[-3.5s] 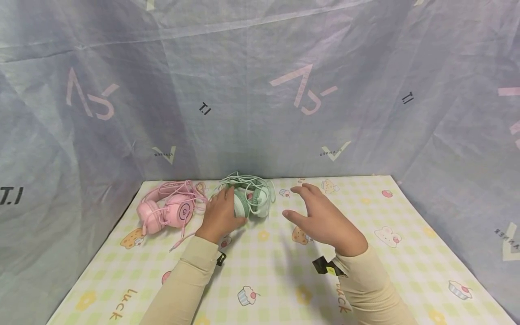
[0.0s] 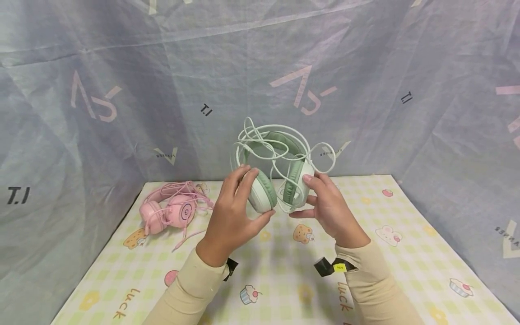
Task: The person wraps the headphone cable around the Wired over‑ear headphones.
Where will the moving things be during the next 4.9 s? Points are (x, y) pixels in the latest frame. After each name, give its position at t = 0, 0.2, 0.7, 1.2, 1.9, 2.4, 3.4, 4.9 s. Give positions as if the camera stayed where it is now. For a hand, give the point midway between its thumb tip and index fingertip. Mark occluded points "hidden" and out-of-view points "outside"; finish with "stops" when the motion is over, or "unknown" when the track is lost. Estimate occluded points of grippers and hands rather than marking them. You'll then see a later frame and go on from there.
mint green wired headphones: (275, 170) (281, 166) (290, 164) (288, 164) (276, 172) (289, 161) (300, 156) (265, 217)
left hand: (265, 193) (268, 196) (258, 190) (248, 187) (287, 221) (277, 224) (267, 251) (232, 184)
right hand: (303, 172) (312, 170) (319, 168) (322, 171) (317, 176) (330, 170) (345, 169) (307, 192)

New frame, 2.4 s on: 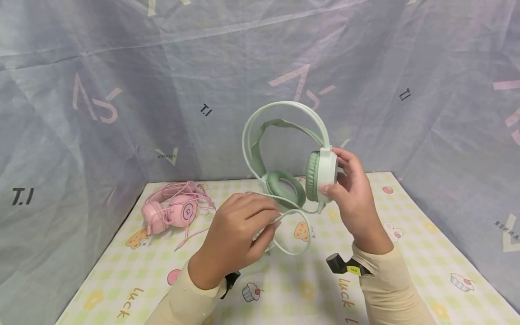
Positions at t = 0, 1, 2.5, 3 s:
mint green wired headphones: (289, 159) (300, 153) (266, 214) (262, 200)
left hand: (278, 221) (268, 249) (233, 182) (214, 172)
right hand: (329, 167) (344, 166) (307, 189) (313, 171)

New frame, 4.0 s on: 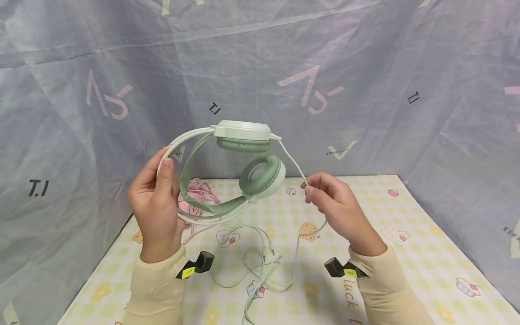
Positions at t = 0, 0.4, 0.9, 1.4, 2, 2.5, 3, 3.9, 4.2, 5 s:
mint green wired headphones: (226, 172) (236, 175) (248, 182) (261, 191) (268, 198) (273, 214) (278, 229) (280, 239) (278, 242) (279, 246)
left hand: (170, 155) (185, 156) (208, 162) (232, 171) (247, 177) (265, 188) (272, 201) (264, 207) (260, 209) (250, 212)
right hand: (306, 189) (291, 204) (277, 214) (272, 219) (271, 230) (275, 219) (300, 208) (309, 205) (309, 208) (306, 212)

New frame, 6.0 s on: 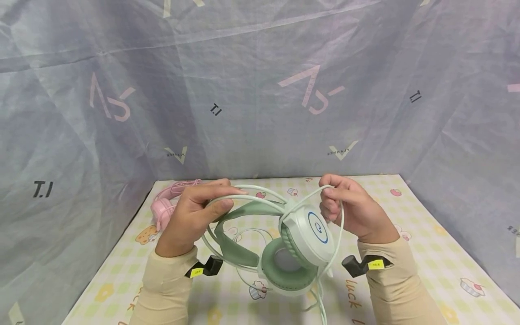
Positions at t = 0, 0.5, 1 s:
mint green wired headphones: (275, 237) (264, 224) (267, 235)
right hand: (326, 191) (335, 186) (330, 177)

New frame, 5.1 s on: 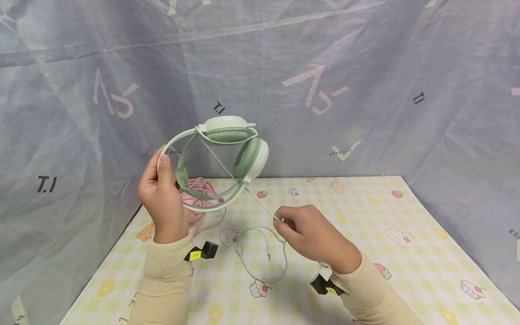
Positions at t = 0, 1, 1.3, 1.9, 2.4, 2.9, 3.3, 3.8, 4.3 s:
mint green wired headphones: (215, 162) (220, 165) (224, 165) (203, 158) (194, 155) (190, 158) (199, 161) (225, 174) (241, 187)
left hand: (166, 151) (171, 151) (174, 151) (153, 150) (142, 151) (144, 149) (156, 149) (188, 153) (209, 160)
right hand: (279, 228) (303, 243) (314, 242) (315, 237) (321, 240) (334, 239) (332, 238) (336, 236) (339, 231)

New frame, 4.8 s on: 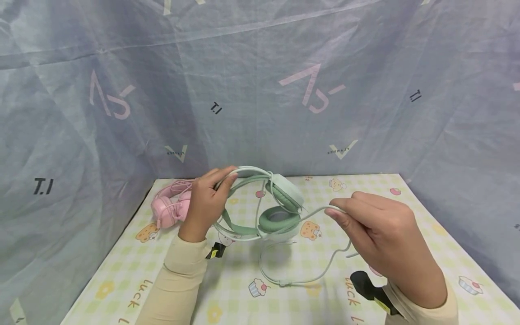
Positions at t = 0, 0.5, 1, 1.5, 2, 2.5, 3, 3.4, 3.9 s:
mint green wired headphones: (259, 204) (269, 224) (277, 240) (282, 248) (286, 252) (293, 260) (292, 260) (293, 265) (297, 256)
left hand: (237, 173) (256, 188) (264, 200) (267, 213) (262, 222) (257, 233) (251, 231) (245, 225) (241, 211)
right hand: (333, 219) (331, 221) (330, 212) (332, 209) (337, 206) (333, 213) (317, 218) (314, 221) (301, 209)

